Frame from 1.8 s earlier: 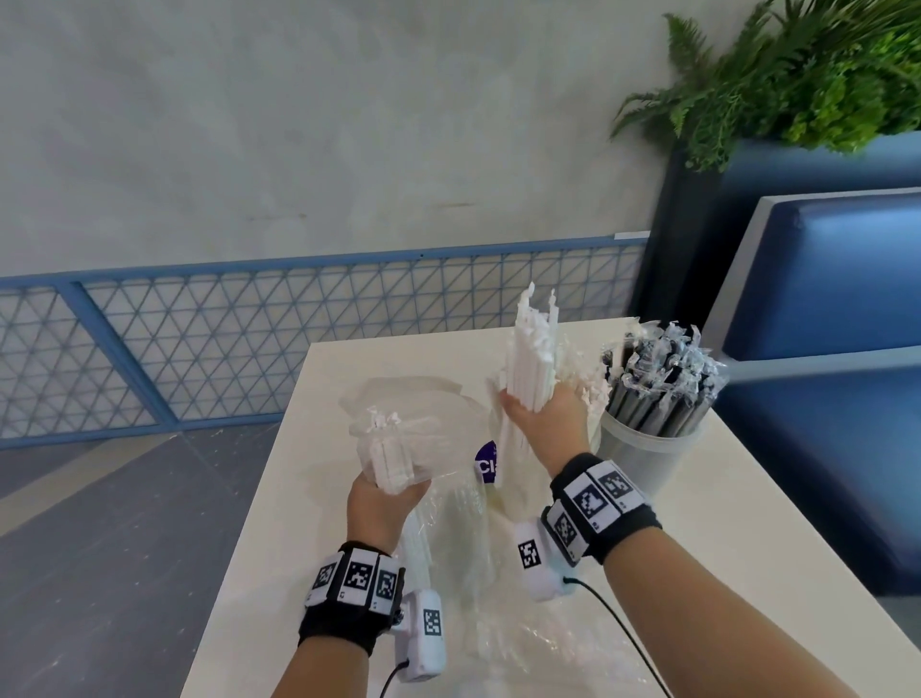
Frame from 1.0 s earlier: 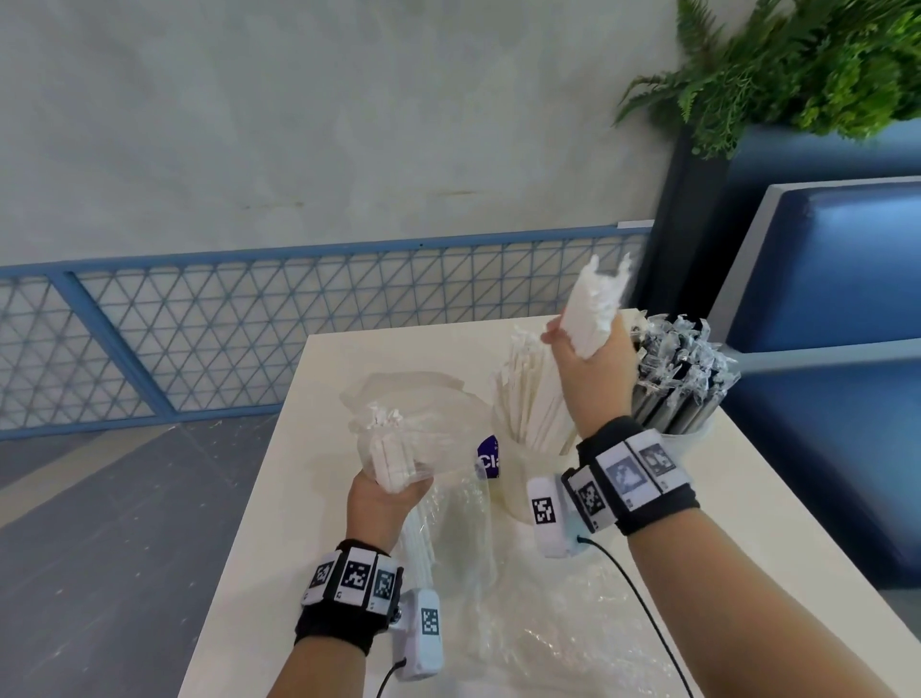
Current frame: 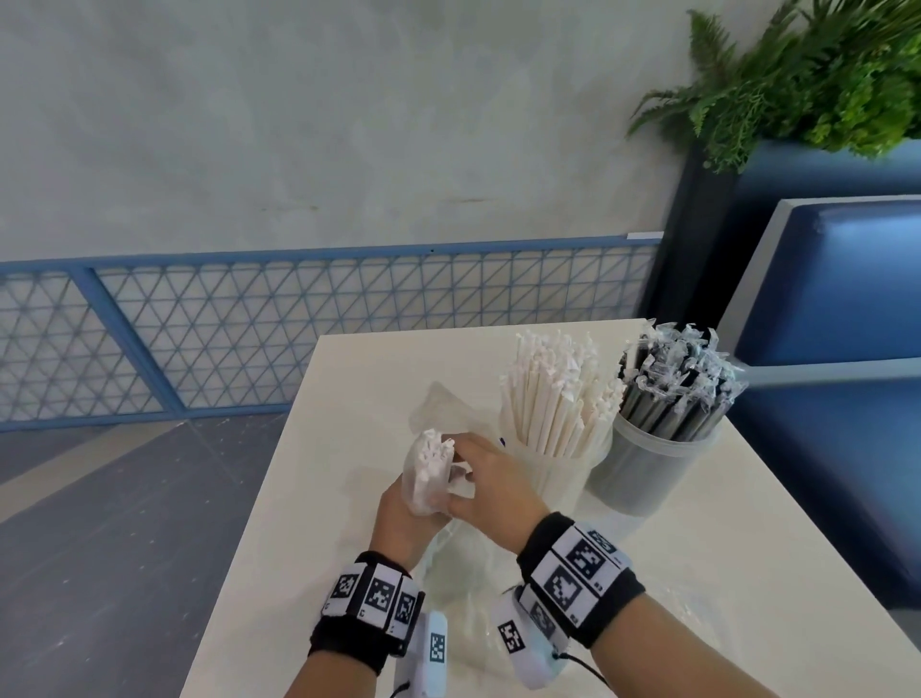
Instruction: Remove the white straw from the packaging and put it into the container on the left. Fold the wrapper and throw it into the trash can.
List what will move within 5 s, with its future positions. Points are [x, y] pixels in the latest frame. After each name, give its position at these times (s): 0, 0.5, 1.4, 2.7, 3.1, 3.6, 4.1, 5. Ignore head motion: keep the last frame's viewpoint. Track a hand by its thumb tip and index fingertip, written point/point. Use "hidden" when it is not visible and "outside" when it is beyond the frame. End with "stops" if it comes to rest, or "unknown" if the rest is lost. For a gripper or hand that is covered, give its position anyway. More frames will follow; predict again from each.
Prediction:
clear plastic bag: [453, 540] [444, 521] [420, 471] [358, 403] [382, 438] [520, 558] [543, 590] [536, 607]
bundle of white wrapped straws: [430, 472] [462, 458] [579, 308] hidden hidden hidden hidden hidden
left hand: [463, 494]/[460, 470] [466, 515]/[461, 492] [410, 476]/[411, 458] [372, 429]/[367, 417] [381, 435]/[382, 442] [429, 496]/[367, 461] [404, 522]/[405, 499] [524, 678]/[499, 570]
right hand: [430, 494]/[427, 440] [422, 454]/[436, 457] [535, 310]/[537, 312] [518, 630]/[505, 570] [514, 513]/[516, 499] [597, 519]/[587, 530] [637, 571]/[636, 567] [554, 679]/[572, 567]

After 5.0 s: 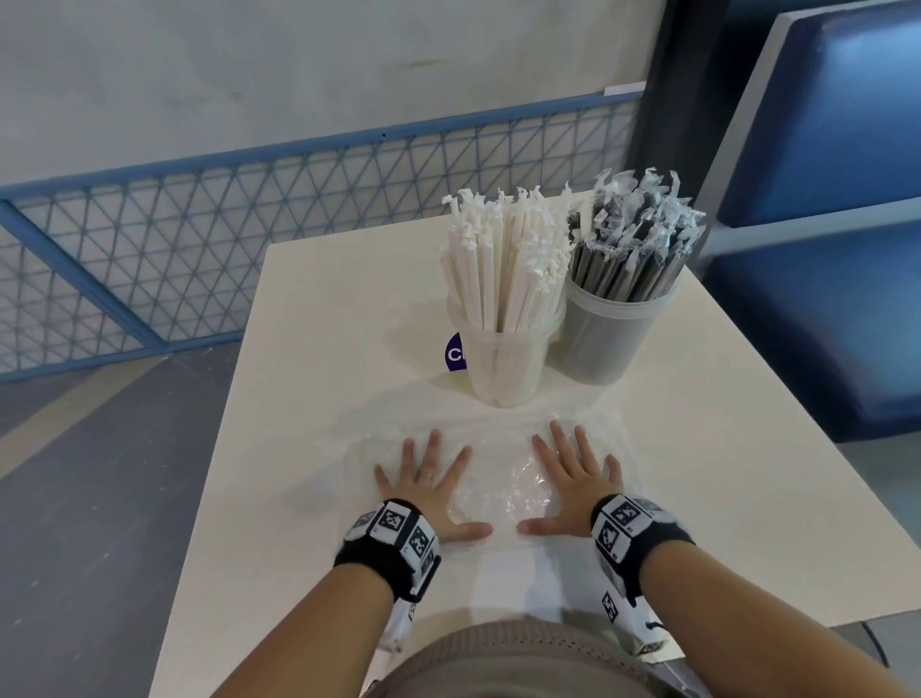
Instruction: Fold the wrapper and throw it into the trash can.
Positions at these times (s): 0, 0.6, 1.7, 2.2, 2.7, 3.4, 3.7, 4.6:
clear plastic bag: [497, 475] [503, 483] [497, 447] [497, 447] [497, 447] [497, 447] [497, 447] [479, 471]
left hand: [490, 534]/[466, 449] [459, 553]/[439, 447] [514, 296]/[486, 254] [504, 240]/[464, 154] [488, 326]/[452, 234] [496, 261]/[472, 192] [478, 325]/[434, 243] [454, 434]/[446, 414]
right hand: [517, 532]/[536, 437] [556, 527]/[577, 422] [481, 280]/[515, 229] [499, 217]/[519, 163] [476, 300]/[545, 205] [475, 225]/[520, 158] [486, 280]/[544, 212] [508, 441]/[500, 445]

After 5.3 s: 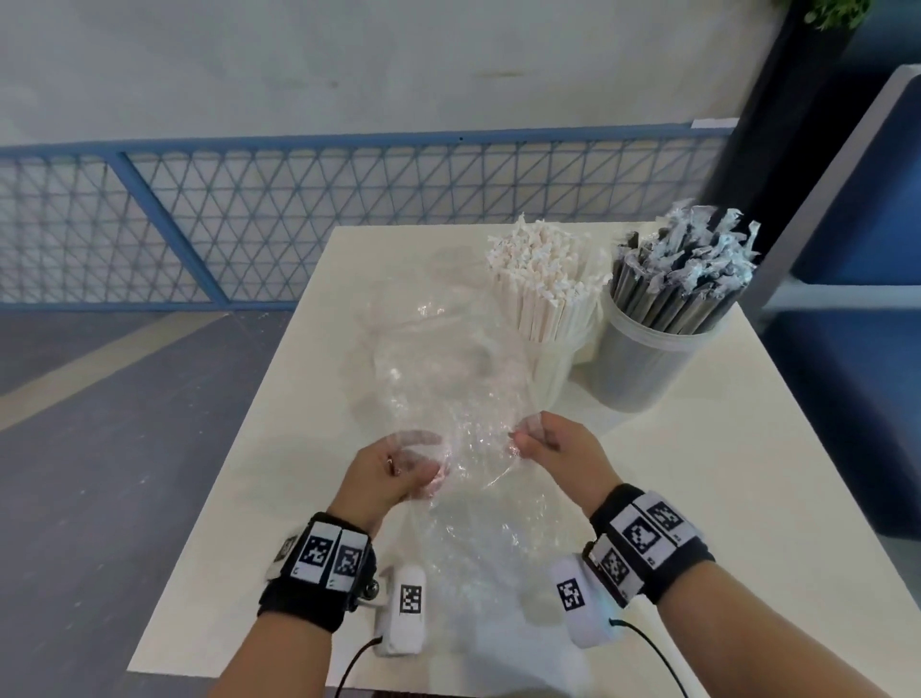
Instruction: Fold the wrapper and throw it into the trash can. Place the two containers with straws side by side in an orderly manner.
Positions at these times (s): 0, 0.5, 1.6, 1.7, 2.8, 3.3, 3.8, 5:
clear plastic bag: [463, 432] [446, 464] hidden hidden hidden outside hidden hidden
left hand: [439, 468]/[439, 441] [411, 485]/[413, 452] unknown
right hand: [511, 436]/[512, 438] [515, 463]/[495, 436] unknown

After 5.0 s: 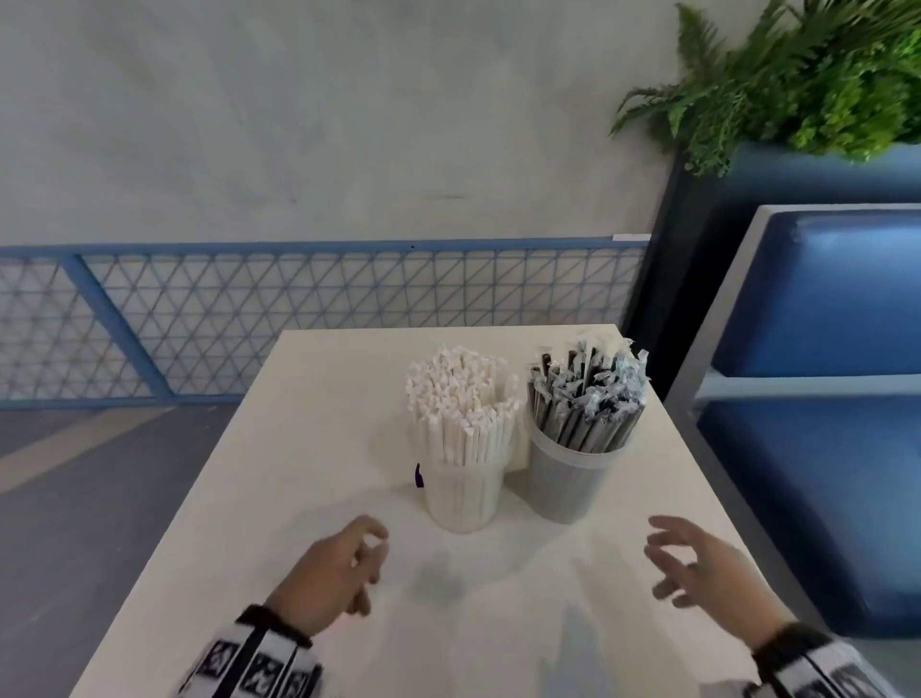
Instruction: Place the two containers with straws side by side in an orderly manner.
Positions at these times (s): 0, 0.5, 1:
clear container of white straws: [463, 446] [464, 442] [416, 358]
grey container of black straws: [578, 436] [572, 433] [515, 356]

